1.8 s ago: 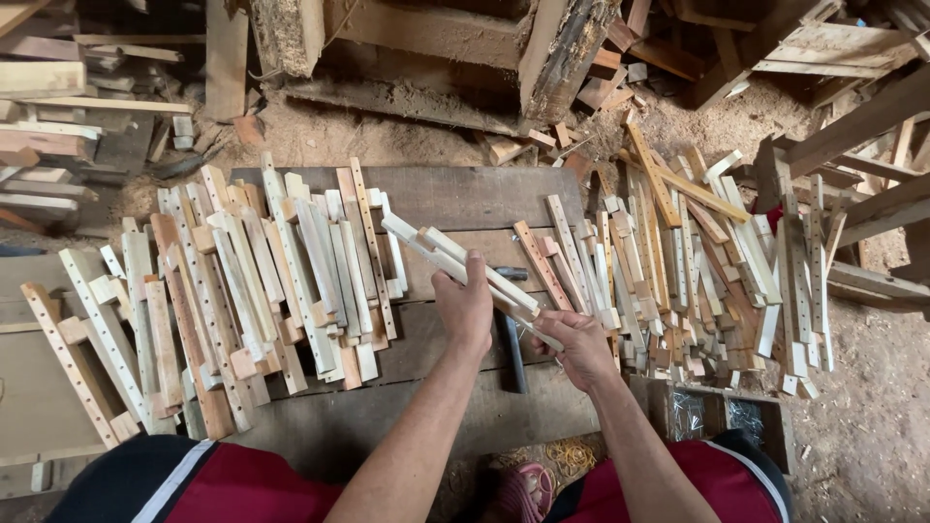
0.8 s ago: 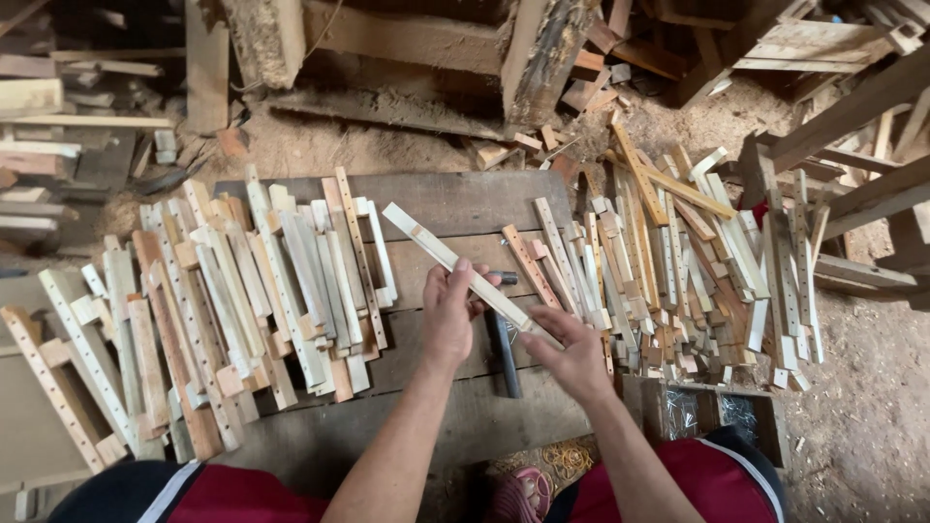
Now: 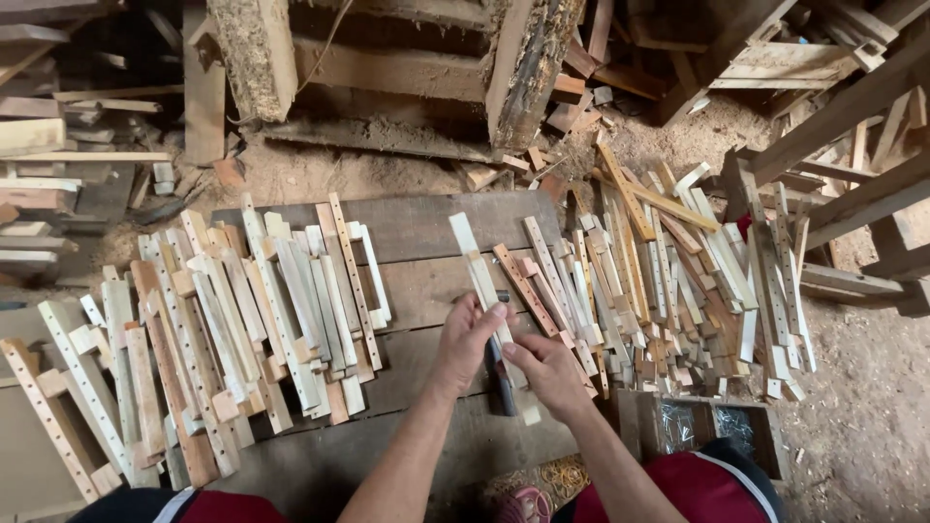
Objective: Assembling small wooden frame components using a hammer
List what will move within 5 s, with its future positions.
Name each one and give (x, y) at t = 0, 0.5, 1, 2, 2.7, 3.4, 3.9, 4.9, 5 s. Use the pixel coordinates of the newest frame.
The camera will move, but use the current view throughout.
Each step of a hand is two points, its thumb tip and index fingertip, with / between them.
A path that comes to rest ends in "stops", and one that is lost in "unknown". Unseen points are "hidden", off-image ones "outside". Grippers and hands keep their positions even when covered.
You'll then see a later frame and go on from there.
pale wooden frame piece with drilled holes: (493, 312) (486, 352) (484, 353) (435, 352) (432, 327) (436, 301) (421, 351) (440, 295) (441, 294)
hammer: (503, 375) (503, 375) (503, 375) (503, 375) (503, 375) (503, 375) (503, 375) (494, 329) (494, 327)
left hand: (504, 307)/(497, 305) (461, 292)/(465, 278) (462, 290)/(463, 282) (452, 318)/(435, 314) (446, 321)/(436, 317) (437, 322)/(431, 296) (484, 329)/(487, 315) (433, 302)/(437, 295) (435, 302)/(437, 295)
right hand: (505, 348)/(506, 352) (510, 365)/(484, 371) (505, 365)/(483, 377) (474, 339)/(475, 337) (441, 317)/(449, 311) (524, 342)/(521, 343) (514, 341)/(511, 341) (477, 362)/(501, 356) (479, 361)/(501, 358)

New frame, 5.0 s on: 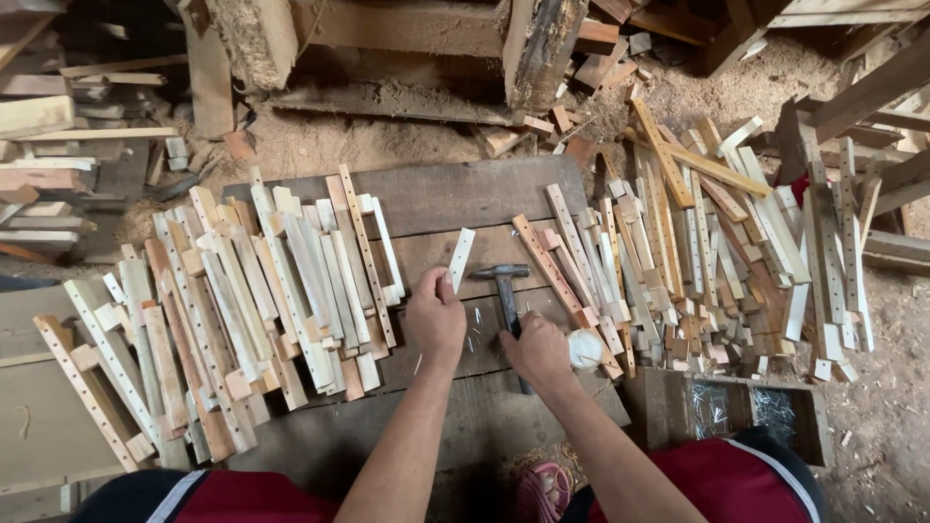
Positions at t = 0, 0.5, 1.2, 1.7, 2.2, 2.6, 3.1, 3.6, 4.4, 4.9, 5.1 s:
pale wooden frame piece with drilled holes: (455, 272) (455, 270) (454, 269) (454, 275) (452, 279) (452, 276) (453, 275) (447, 281) (432, 324) stops
hammer: (509, 308) (520, 286) (483, 293) (492, 301) (470, 286) (476, 296) (522, 291) stops
left hand: (447, 281)/(450, 274) (447, 286)/(451, 276) (450, 284)/(455, 282) (446, 286)/(442, 268) (445, 287)/(435, 264) (450, 286)/(442, 266) (459, 279)/(447, 270) (436, 245)/(430, 260) (471, 293)/(461, 282) (463, 290)/(451, 285) (464, 291)/(452, 283)
right hand: (498, 338)/(521, 336) (512, 312)/(518, 314) (503, 323)/(499, 342) (510, 334)/(502, 345) (482, 312)/(491, 334) (491, 320)/(500, 340) (527, 324)/(539, 310) (484, 344)/(490, 345) (521, 331)/(532, 323) (510, 343)/(518, 348) (508, 343)/(522, 346)

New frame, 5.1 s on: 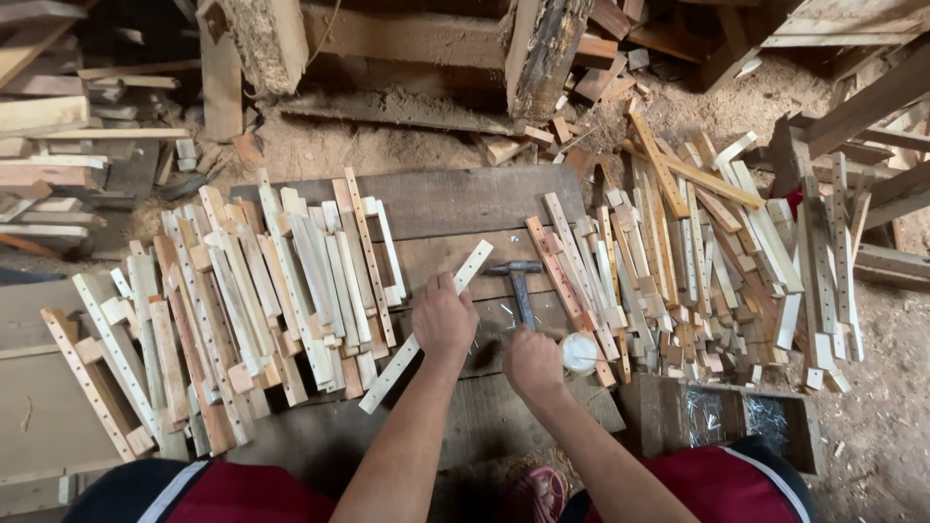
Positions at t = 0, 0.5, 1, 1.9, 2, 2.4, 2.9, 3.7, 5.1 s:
hammer: (520, 298) (520, 298) (520, 298) (521, 292) (523, 289) (490, 299) (485, 302) (486, 293) (519, 284)
left hand: (464, 294)/(453, 286) (465, 292)/(454, 284) (473, 290)/(464, 276) (454, 289)/(458, 288) (452, 291)/(458, 288) (462, 291)/(459, 287) (457, 289)/(459, 290) (457, 300)/(446, 266) (468, 324)/(454, 300)
right hand: (506, 347)/(519, 350) (508, 340)/(511, 340) (487, 288)/(487, 287) (517, 321)/(536, 322) (517, 312)/(536, 315) (505, 330)/(502, 331) (500, 330)/(497, 336) (489, 318)/(498, 333) (496, 320)/(498, 321)

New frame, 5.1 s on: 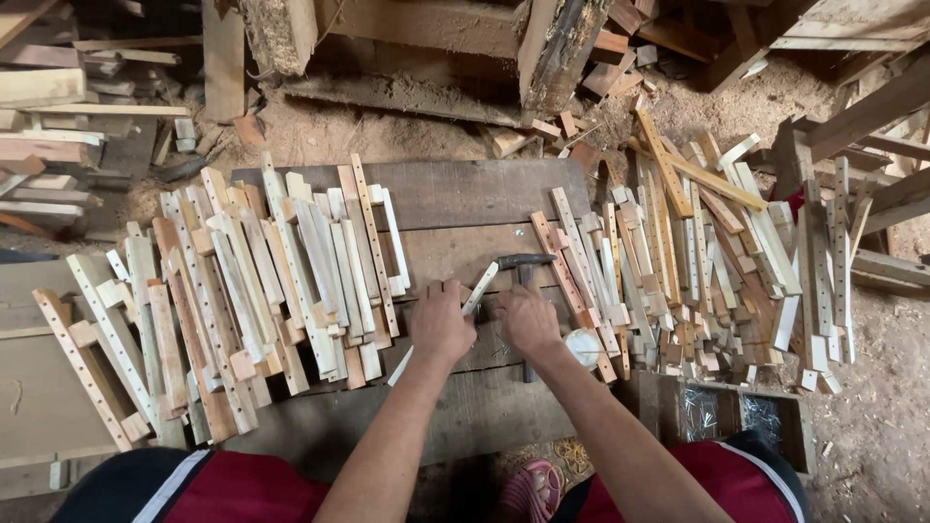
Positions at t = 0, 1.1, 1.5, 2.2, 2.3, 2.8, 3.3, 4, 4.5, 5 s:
pale wooden frame piece with drilled holes: (443, 323) (412, 336) (415, 335) (412, 341) (412, 337) (411, 337) (411, 339) (437, 293) (450, 287) (422, 318)
hammer: (525, 283) (525, 283) (523, 294) (485, 296) (487, 292) (475, 295) (483, 298) (527, 291) (527, 303) (527, 303)
left hand: (471, 317)/(457, 293) (454, 286)/(458, 282) (444, 285)/(451, 282) (445, 288)/(453, 279) (447, 287)/(453, 283) (439, 290)/(442, 274) (442, 288)/(444, 275) (450, 296)/(445, 301) (432, 275)/(390, 239) (469, 290)/(462, 278)
right hand: (498, 313)/(500, 314) (468, 288)/(475, 269) (506, 327)/(534, 317) (489, 328)/(487, 324) (490, 327)/(483, 321) (475, 323)/(478, 333) (477, 327)/(481, 331) (532, 310)/(518, 331) (506, 320)/(499, 318) (503, 336)/(503, 329)

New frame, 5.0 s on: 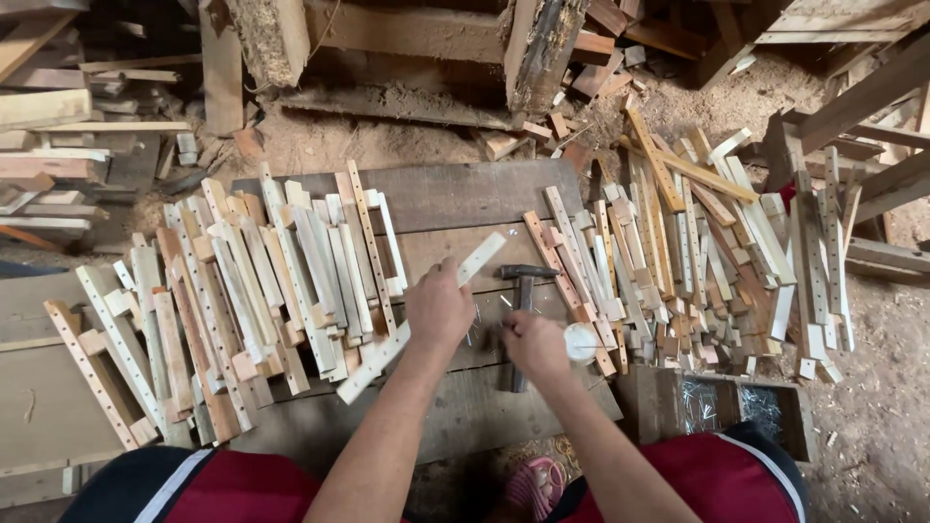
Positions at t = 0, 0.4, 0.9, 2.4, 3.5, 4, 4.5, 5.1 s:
pale wooden frame piece with drilled holes: (421, 317) (418, 333) (416, 334) (413, 335) (419, 334) (421, 334) (422, 330) (450, 310)
hammer: (525, 302) (525, 302) (525, 302) (506, 273) (481, 289) (478, 291) (480, 297) (511, 294)
left hand: (467, 289)/(459, 277) (462, 290)/(448, 271) (461, 291)/(462, 283) (454, 281)/(456, 276) (448, 287)/(448, 273) (449, 288)/(444, 273) (446, 287)/(446, 272) (453, 303)/(441, 297)
right hand: (503, 334)/(502, 327) (496, 328)/(498, 324) (472, 281)/(466, 270) (515, 310)/(511, 304) (477, 320)/(484, 341) (485, 316)/(489, 337) (482, 325)/(495, 337) (497, 317)/(510, 305)

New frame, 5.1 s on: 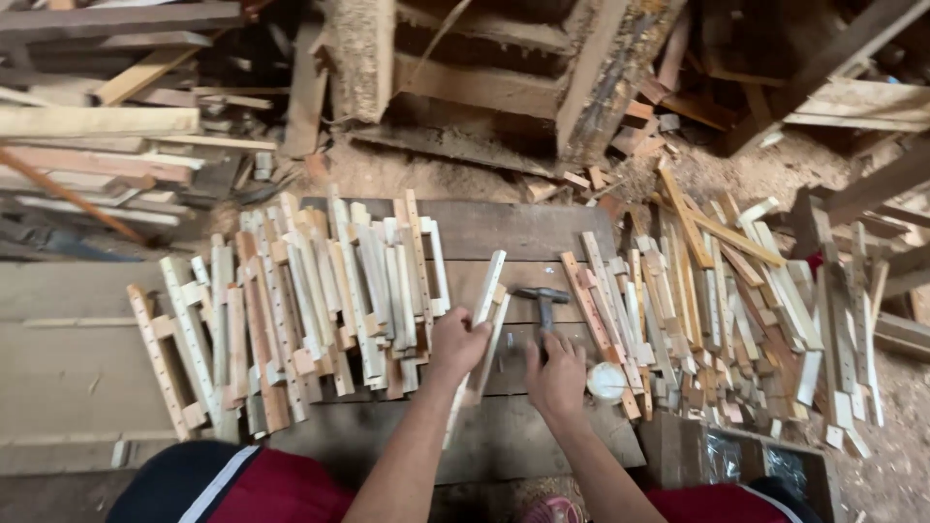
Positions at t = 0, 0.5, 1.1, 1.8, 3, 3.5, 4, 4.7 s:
pale wooden frame piece with drilled holes: (477, 337) (376, 276) (349, 282) stops
short tan wooden piece: (602, 307) (602, 307) (602, 307) (603, 303) (493, 322) (486, 346) (482, 346) (484, 330)
left hand: (490, 326)/(477, 321) (354, 281)/(345, 274) (448, 292)/(449, 279) (585, 343)/(580, 331) (494, 320)/(494, 317) (502, 325)/(506, 322) (513, 328)/(512, 323) (499, 305)/(498, 302)
right hand: (530, 344)/(542, 334) (382, 286)/(389, 273) (468, 310)/(469, 299) (603, 334)/(612, 335) (555, 350)/(557, 354) (558, 336)/(561, 339) (519, 314)/(515, 319) (530, 342)/(556, 336)

